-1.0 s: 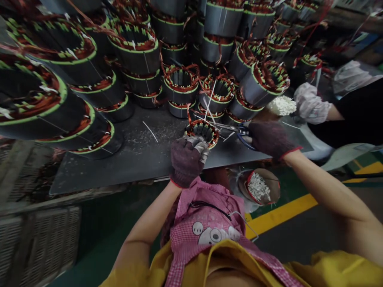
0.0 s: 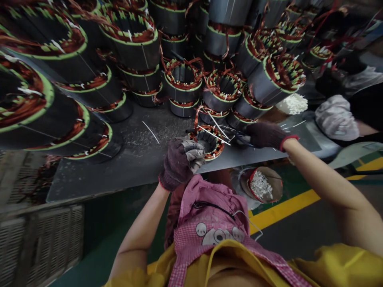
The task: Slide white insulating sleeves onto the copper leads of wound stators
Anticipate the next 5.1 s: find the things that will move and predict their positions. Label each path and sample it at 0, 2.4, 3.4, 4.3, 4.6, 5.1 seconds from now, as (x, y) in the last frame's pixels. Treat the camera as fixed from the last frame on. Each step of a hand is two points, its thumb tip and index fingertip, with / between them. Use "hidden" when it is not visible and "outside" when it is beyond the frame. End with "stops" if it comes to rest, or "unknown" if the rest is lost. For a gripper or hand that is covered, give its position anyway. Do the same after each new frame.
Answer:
copper-wound stator: (208, 143) (234, 68) stops
copper-wound stator: (183, 81) (183, 81) (187, 133) (202, 145) (200, 142) (202, 146)
left hand: (204, 156)/(202, 157) (180, 124)/(178, 107) (195, 134)/(185, 136) (192, 130)/(191, 133) (159, 115)/(163, 121) (205, 162)/(197, 132)

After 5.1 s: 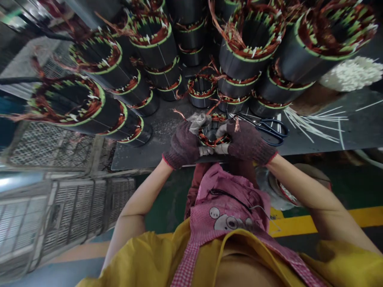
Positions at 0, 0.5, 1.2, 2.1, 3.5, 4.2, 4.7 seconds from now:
copper-wound stator: (214, 134) (212, 133) (216, 132) (216, 130) (219, 122) (220, 126) (220, 126)
left hand: (215, 150)/(208, 120) (215, 151)/(203, 120) (214, 150)/(209, 129) (222, 139)/(221, 140) (225, 136)/(222, 134) (227, 140)/(224, 126) (230, 132)/(226, 133)
right hand: (212, 146)/(216, 140) (213, 146)/(222, 145) (235, 107)/(231, 107) (214, 124)/(208, 123) unknown

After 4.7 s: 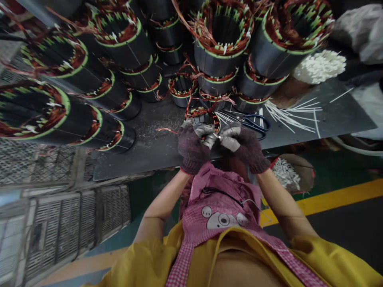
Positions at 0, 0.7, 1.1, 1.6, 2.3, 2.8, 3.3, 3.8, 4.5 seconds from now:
white insulating sleeve: (217, 136) (217, 127) (226, 125) (226, 117) (230, 116) (244, 114) (244, 112) (249, 101) (249, 103)
white insulating sleeve: hidden hidden hidden hidden hidden (349, 91) (285, 117) (225, 141) (225, 149)
left hand: (213, 131)/(210, 132) (209, 132)/(211, 132) (212, 135)/(212, 132) (219, 134)/(210, 121) (205, 142)/(209, 135) (211, 139)/(212, 136) (212, 139)/(214, 135) (211, 138)/(209, 134) (213, 138)/(210, 135)
right hand: (221, 141)/(220, 142) (217, 132)/(215, 134) (220, 136)/(216, 131) (238, 122)/(235, 112) (245, 121)/(241, 120) (314, 85)/(309, 88) unknown

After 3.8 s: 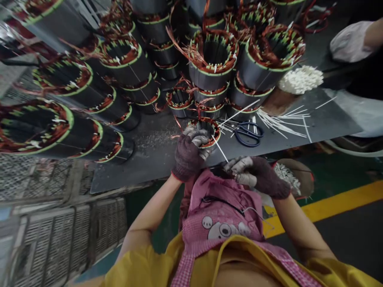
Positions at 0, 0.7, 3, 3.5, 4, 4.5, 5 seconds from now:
white insulating sleeve: (241, 111) (240, 113) (238, 119) (225, 104) (217, 101) (211, 97) (213, 95)
white insulating sleeve: (220, 149) (221, 156) (198, 118) (196, 123) stops
white insulating sleeve: hidden hidden hidden hidden (314, 93) (221, 148) (217, 146)
left hand: (208, 146)/(206, 142) (210, 146)/(206, 143) (207, 132)/(199, 121) (208, 147)/(208, 140) (204, 147)/(206, 139) (209, 147)/(206, 135) (211, 147)/(208, 133)
right hand: (234, 180)/(235, 178) (236, 184)/(235, 180) (227, 141)/(226, 143) (299, 101)/(298, 101) (318, 96)/(318, 94) (237, 173)/(232, 173) (224, 156)/(221, 156)

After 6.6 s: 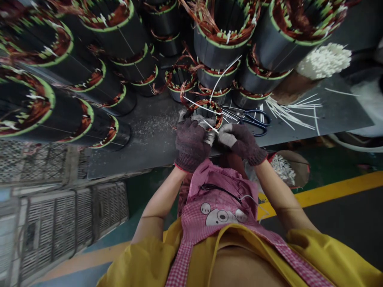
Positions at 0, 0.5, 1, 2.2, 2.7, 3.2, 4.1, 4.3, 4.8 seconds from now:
dark blue-handled scissors: (250, 120) (244, 119) (266, 114) (261, 120) (254, 121) (248, 121) (254, 121) stops
copper-wound stator: (206, 118) (207, 119) (205, 120) (204, 124) (204, 126) (204, 126) (200, 129) (208, 131) (212, 130)
copper-wound stator: (181, 83) (181, 83) (181, 83) (181, 83) (181, 83) (181, 83) (174, 90) (173, 93) (142, 122)
white insulating sleeve: (223, 74) (224, 79) (223, 80) (223, 81) (226, 87) (222, 98) hidden hidden hidden
white insulating sleeve: (211, 126) (211, 122) (211, 117) hidden hidden hidden hidden hidden hidden
left hand: (211, 132)/(212, 126) (212, 124)/(212, 119) (209, 134)/(209, 126) (204, 139)/(204, 138) (202, 141)/(199, 138) (202, 141)/(198, 139) (187, 95)/(183, 79) (187, 107)/(177, 96) (161, 126)/(153, 128)
right hand: (217, 138)/(217, 142) (250, 125)/(249, 117) (268, 122)/(275, 118) (262, 123)/(258, 123) unknown

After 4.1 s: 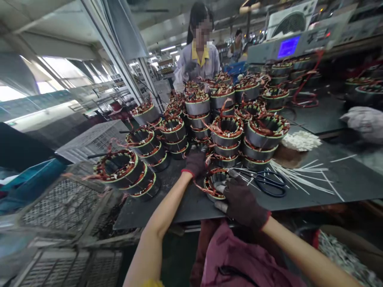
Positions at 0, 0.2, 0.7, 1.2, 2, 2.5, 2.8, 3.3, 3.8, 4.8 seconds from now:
copper-wound stator: (218, 184) (224, 186) (229, 186) (198, 159) (196, 155) stops
copper-wound stator: (199, 155) (198, 157) (174, 177) (175, 188) (221, 182) (218, 183) (217, 182) (218, 179) stops
white insulating sleeve: hidden hidden hidden hidden hidden hidden hidden hidden (309, 163) (242, 194)
left hand: (208, 158)/(205, 148) (208, 166)/(200, 159) (187, 180)/(181, 181) (181, 193)/(178, 188) (224, 196)/(228, 189) (192, 158)/(195, 169) unknown
right hand: (216, 200)/(214, 192) (223, 202)/(220, 194) (224, 202)/(222, 192) (200, 187)/(194, 176) (236, 189)/(234, 190) (220, 199)/(218, 189) (219, 198)/(217, 189) (220, 194)/(225, 189) (295, 165)/(293, 164) (258, 233)/(258, 230)

